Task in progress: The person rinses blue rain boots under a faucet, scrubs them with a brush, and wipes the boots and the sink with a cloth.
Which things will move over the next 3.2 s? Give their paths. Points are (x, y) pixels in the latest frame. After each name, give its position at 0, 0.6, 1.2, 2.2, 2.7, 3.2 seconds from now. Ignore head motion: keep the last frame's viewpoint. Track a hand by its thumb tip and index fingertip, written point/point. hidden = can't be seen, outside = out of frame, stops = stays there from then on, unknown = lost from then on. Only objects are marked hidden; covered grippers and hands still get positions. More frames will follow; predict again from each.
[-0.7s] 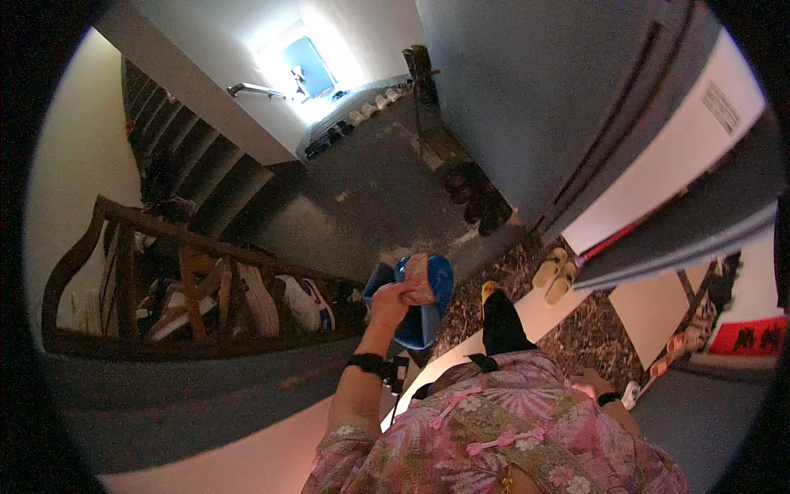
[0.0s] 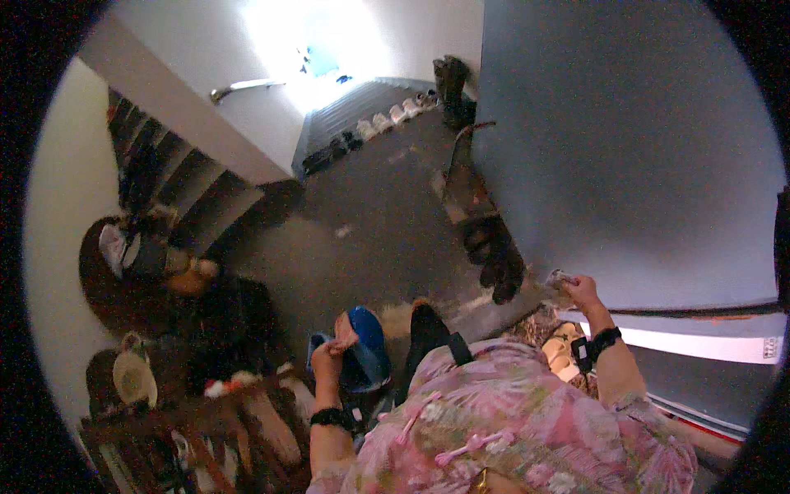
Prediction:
blue rain boots with insoles: (353, 351) (312, 275) (292, 209) (299, 142) (340, 110) (356, 103)
white cloth: (551, 288) (546, 194) (519, 187) hidden hidden hidden
left hand: (337, 345)/(336, 342) (299, 277)/(301, 274) (276, 207)/(281, 205) (292, 144)/(294, 141) (330, 112)/(332, 111) (350, 105)/(352, 102)
right hand: (564, 286)/(567, 285) (572, 171)/(574, 177) (519, 166)/(521, 173) (472, 140)/(479, 144) (467, 130)/(473, 134) (481, 131)/(485, 136)

